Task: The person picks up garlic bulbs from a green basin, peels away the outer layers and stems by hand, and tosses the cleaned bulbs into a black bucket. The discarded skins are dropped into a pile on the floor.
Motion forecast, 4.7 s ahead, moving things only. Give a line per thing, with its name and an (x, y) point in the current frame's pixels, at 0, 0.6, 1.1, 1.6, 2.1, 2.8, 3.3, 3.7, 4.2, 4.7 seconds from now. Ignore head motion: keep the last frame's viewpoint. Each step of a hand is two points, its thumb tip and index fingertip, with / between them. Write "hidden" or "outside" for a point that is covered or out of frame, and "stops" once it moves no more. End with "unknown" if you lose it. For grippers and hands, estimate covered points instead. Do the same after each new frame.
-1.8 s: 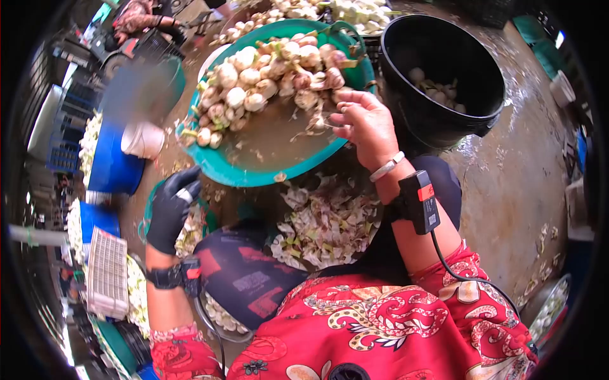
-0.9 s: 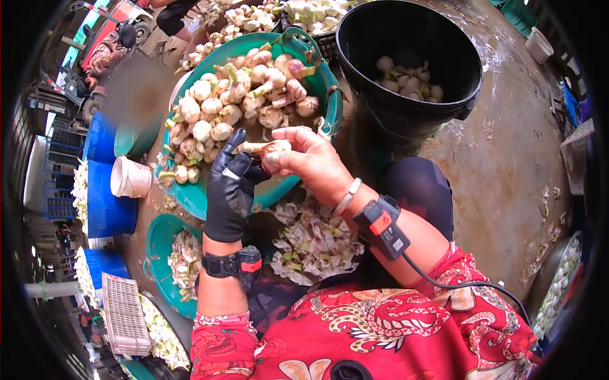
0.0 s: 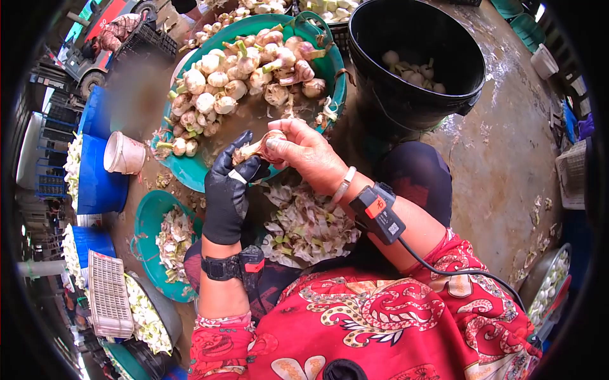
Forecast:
purple-streaked garlic bulb: (272, 145) (273, 155) (269, 162) (276, 149) (274, 166) (263, 170) (248, 175) (259, 186) (248, 190) (245, 198)
left hand: (255, 158)/(252, 136) (253, 156)/(249, 134) (254, 174)/(254, 156) (217, 169)/(224, 150) (254, 192)/(261, 169) (255, 213)/(258, 193) (253, 188)/(245, 162) (260, 197)/(250, 168) (250, 200)/(242, 171) (257, 201)/(246, 180)
right hand: (271, 142)/(271, 127) (276, 138)/(272, 148) (266, 160)/(260, 142) (279, 156)/(262, 135) (270, 182)/(264, 158) (267, 182)/(256, 160) (264, 172)/(263, 166) (276, 162)/(276, 160) (260, 175)/(266, 176) (264, 193)/(263, 189)

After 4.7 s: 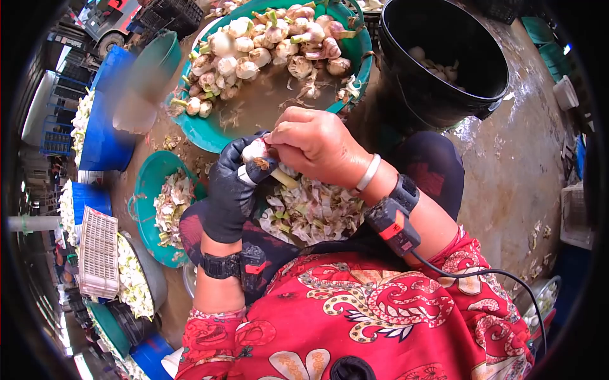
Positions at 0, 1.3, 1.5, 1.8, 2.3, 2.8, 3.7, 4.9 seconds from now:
large white garlic bulb: hidden hidden hidden hidden (328, 72) (295, 109) (299, 143) (251, 117)
left hand: (270, 159)/(261, 138) (152, 253)/(151, 255) (166, 160)/(167, 148) (296, 60)/(299, 31) (293, 81)/(304, 84) (270, 103)/(279, 98) (273, 128)/(274, 107) (233, 113)/(236, 104)
right hand: (280, 150)/(280, 146) (307, 101)/(299, 100) (334, 83)/(327, 78) (332, 97)/(323, 90) (324, 85)/(326, 46) (279, 129)/(292, 81) (292, 115)/(281, 138) (281, 159)/(280, 153)

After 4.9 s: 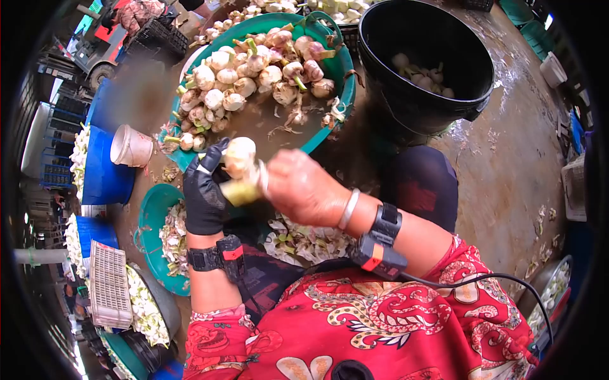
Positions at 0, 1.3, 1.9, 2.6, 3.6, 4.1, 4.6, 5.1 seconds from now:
large white garlic bulb: (240, 157) (271, 177) (268, 174) (214, 161) hidden hidden hidden hidden
left hand: (222, 155)/(224, 145) (259, 168)/(261, 155) (245, 164)/(248, 156) (181, 167)/(204, 151) (236, 190)/(244, 170) (224, 201)/(230, 179) (228, 213)/(232, 193) (240, 210)/(242, 190)
right hand: (273, 195)/(271, 191) (288, 175)/(289, 169) (277, 161)/(283, 156) (319, 189)/(315, 183) (489, 51)/(487, 46) unknown

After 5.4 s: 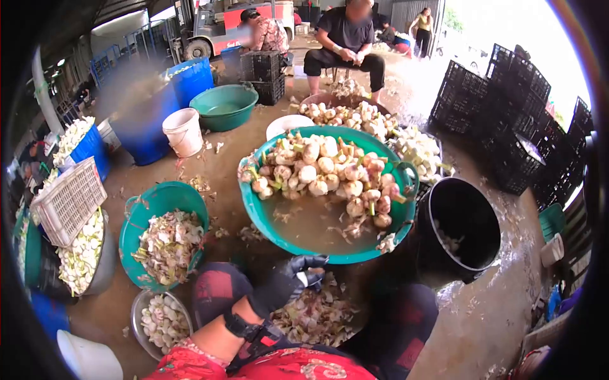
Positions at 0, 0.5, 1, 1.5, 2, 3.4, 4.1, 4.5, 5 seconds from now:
small white garlic bulb with green stem: hidden hidden hidden (372, 229) (370, 240) (366, 258) (361, 275) (365, 277) (360, 289)
left hand: (320, 274)/(326, 260) (361, 226)/(373, 217) (371, 207)/(374, 206) (362, 220)/(366, 219) (357, 230)/(363, 231) (359, 258)/(359, 256) (344, 272)/(348, 271) (351, 279)/(351, 278) (350, 276)/(348, 276)

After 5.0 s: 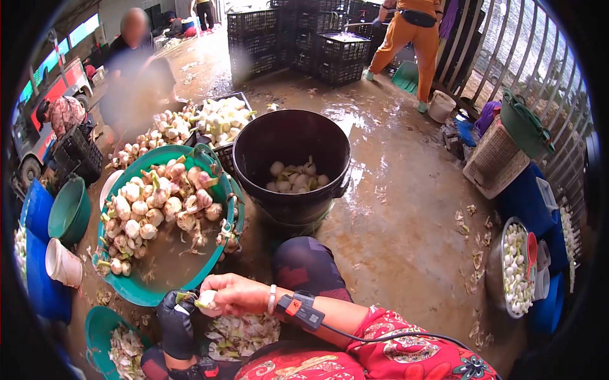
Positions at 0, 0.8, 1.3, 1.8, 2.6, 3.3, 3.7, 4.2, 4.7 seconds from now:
small white garlic bulb with green stem: (208, 302) (188, 291) (176, 295) (180, 293) (108, 345) hidden hidden hidden hidden
pinkish garlic bulb with long stem: hidden hidden hidden hidden hidden hidden (195, 229) (188, 266) (190, 274)
left hand: (193, 299)/(193, 298) (182, 303)/(174, 290) (165, 296)/(166, 290) (166, 293)/(169, 289) (98, 351)/(99, 346) (206, 244)/(207, 230) (191, 231)/(197, 224) (171, 277)/(172, 264) (176, 281)/(181, 275)
right hand: (214, 306)/(204, 301) (196, 298)/(187, 286) (187, 290)/(189, 291) (183, 296)/(176, 280) (208, 298)/(201, 299) (212, 265)/(202, 260) (201, 248)/(204, 225) (192, 260)/(184, 267) (187, 285)/(182, 268)

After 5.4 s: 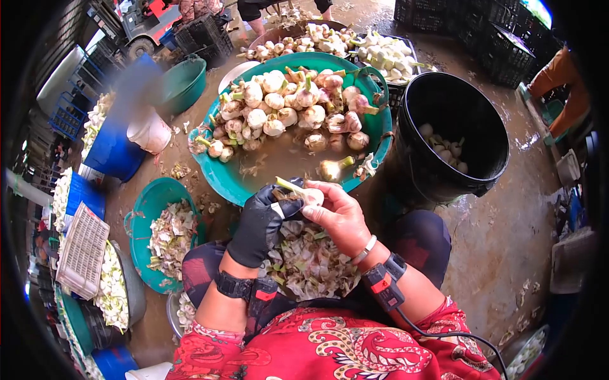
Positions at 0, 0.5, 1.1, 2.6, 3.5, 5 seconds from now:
pinkish garlic bulb with long stem: (312, 199) (308, 206) (316, 205) (281, 193) (308, 202) hidden
tan garlic bulb with thick green stem: (329, 170) (329, 170) (329, 170) (329, 170) (329, 170) (345, 140)
left hand: (294, 200)/(300, 189) (292, 210)/(298, 201) (296, 213)/(303, 195) (261, 193)/(268, 188) (297, 214)/(294, 204) (318, 153)/(323, 149)
right hand: (305, 209)/(308, 185) (302, 220)/(308, 188) (323, 191)/(315, 197) (311, 247)/(304, 233) (324, 202)/(321, 204) (329, 181)/(347, 144)

